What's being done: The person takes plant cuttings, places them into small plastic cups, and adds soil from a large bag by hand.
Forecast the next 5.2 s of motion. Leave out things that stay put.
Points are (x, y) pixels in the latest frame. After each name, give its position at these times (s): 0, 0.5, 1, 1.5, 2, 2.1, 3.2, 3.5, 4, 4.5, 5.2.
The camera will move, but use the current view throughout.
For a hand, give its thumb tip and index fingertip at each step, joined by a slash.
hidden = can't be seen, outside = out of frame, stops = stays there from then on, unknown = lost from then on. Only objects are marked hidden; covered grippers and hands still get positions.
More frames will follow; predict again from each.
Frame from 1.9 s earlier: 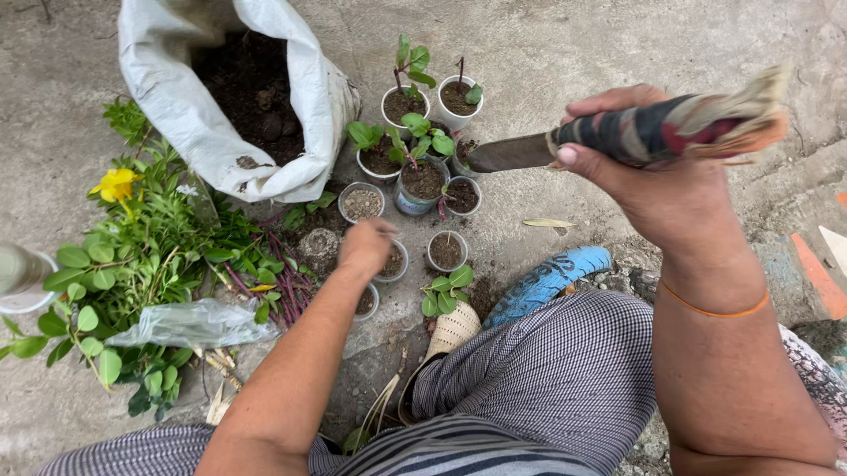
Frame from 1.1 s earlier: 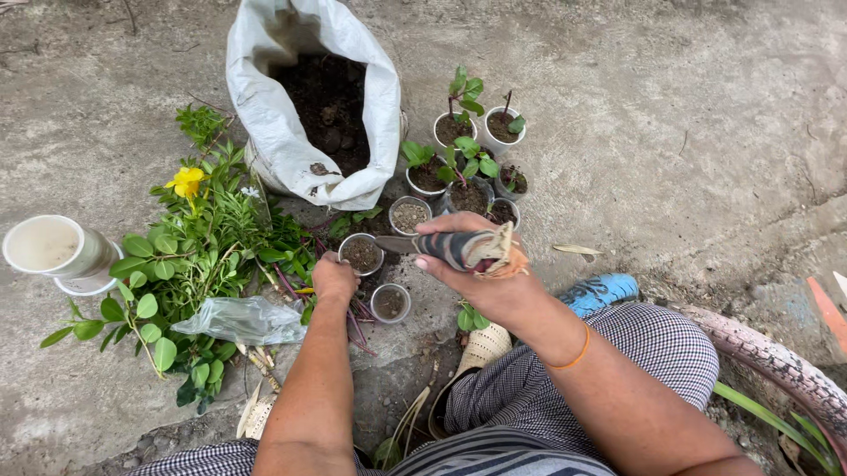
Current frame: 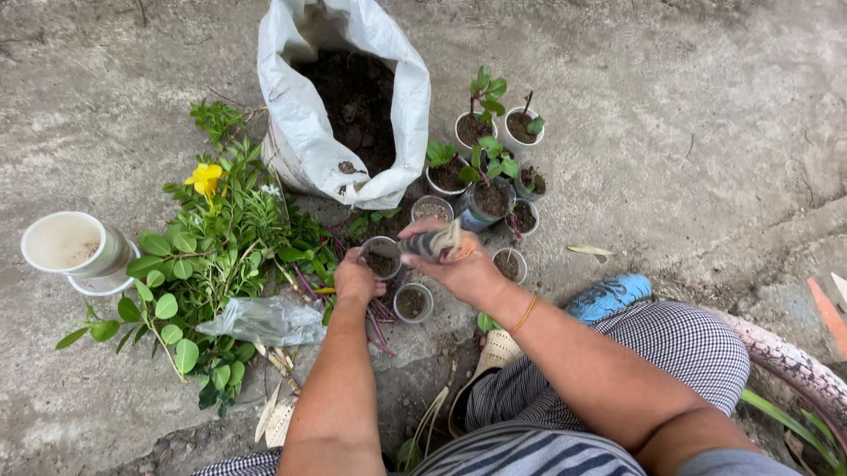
large knife with wrapped handle: (418, 245) (434, 226) (441, 214) (414, 247) (426, 236) (434, 224) (425, 223) (425, 232) (423, 224) (420, 227) (415, 215)
small clear plastic cup of soil: (380, 258) (379, 254) (376, 253) (376, 252) (370, 246) (373, 245) (371, 244) (370, 247) (371, 244) (370, 238) (361, 237)
left hand: (361, 256)/(368, 247) (362, 254)/(365, 244) (358, 259)/(358, 247) (365, 263)/(365, 247) (362, 261)/(345, 238) (367, 262)/(356, 258) (358, 256)/(356, 247) (356, 256)/(358, 247) (359, 257)/(364, 247) (360, 253)/(362, 246) (350, 251)/(340, 235)
right hand: (402, 256)/(404, 232) (416, 247)/(419, 222) (421, 215)/(431, 196) (400, 259)/(400, 234) (411, 252)/(412, 228) (414, 236)/(421, 214) (406, 237)/(409, 213) (409, 248)/(408, 222) (407, 239)/(411, 216) (401, 242)/(403, 216) (396, 227)/(402, 204)

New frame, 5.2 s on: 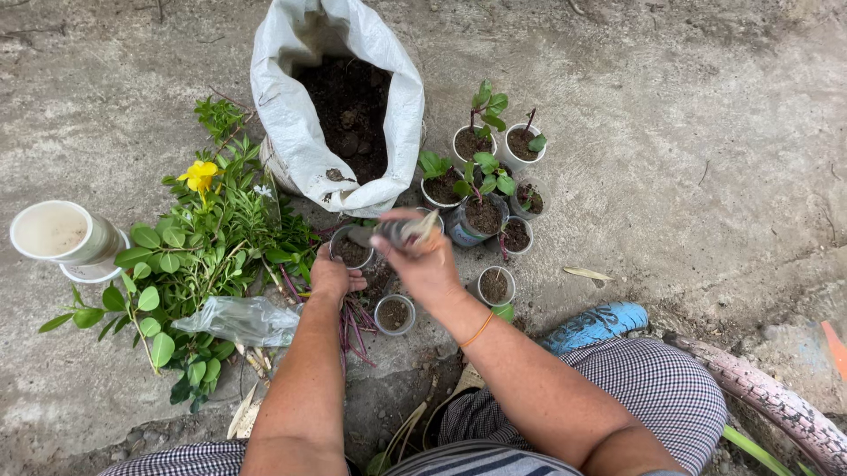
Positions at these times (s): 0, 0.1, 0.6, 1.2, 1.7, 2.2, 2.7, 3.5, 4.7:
large knife with wrapped handle: (392, 234) (412, 224) (399, 233) (402, 228) (383, 254) (395, 249) (406, 223) (386, 242) (406, 231)
left hand: (338, 260)/(330, 243) (337, 262)/(330, 244) (346, 268)/(346, 245) (348, 264)/(346, 247) (347, 264)/(346, 250) (348, 268)/(347, 251) (347, 268)/(348, 253) (349, 269)/(349, 255) (347, 265)/(343, 245)
right hand: (371, 245)/(379, 222) (385, 229)/(394, 207) (376, 245)/(383, 222) (382, 239)/(393, 219) (367, 271)/(368, 243) (375, 269)/(377, 241) (381, 243)/(389, 219) (368, 263)/(370, 237) (385, 245)/(390, 220)

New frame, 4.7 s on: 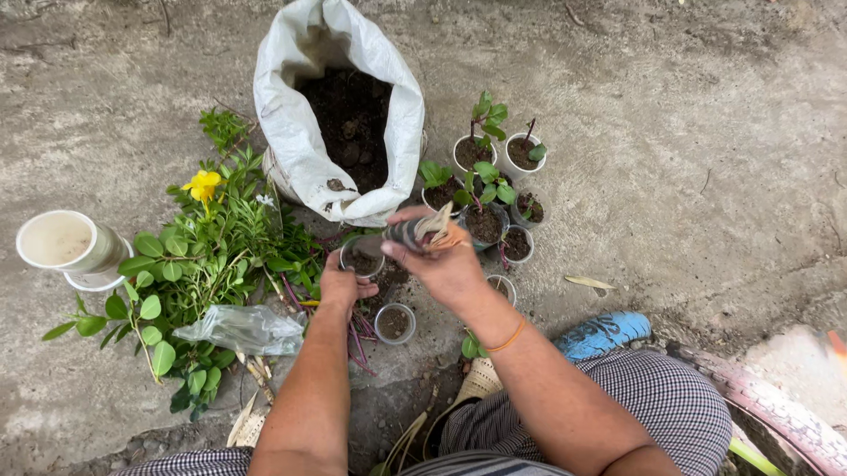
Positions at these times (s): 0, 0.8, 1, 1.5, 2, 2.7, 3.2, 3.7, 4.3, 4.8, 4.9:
large knife with wrapped handle: (406, 235) (398, 244) (402, 241) (389, 253) (386, 257) (402, 252) (386, 258) (404, 245) (460, 221) (465, 194) (442, 206)
small clear plastic cup of soil: (361, 255) (363, 252) (358, 253) (356, 257) (357, 255) (361, 255) (357, 254) (361, 255) (325, 238) (341, 242) (340, 245)
left hand: (348, 268)/(345, 249) (349, 269)/(345, 251) (348, 269)/(346, 251) (348, 277)/(339, 254) (351, 275)/(347, 255) (351, 273)/(347, 254) (351, 274)/(349, 254) (350, 271)/(347, 255) (317, 253)/(312, 248) (330, 253)/(329, 247) (330, 253)/(327, 247)
right hand: (385, 249)/(390, 224) (380, 257)/(386, 234) (380, 251)/(389, 228) (372, 270)/(374, 242) (372, 270)/(373, 246) (381, 253)/(389, 235) (367, 271)/(370, 248) (385, 268)/(384, 245) (462, 210)/(476, 194) (433, 211)/(445, 186) (415, 219)/(425, 195)

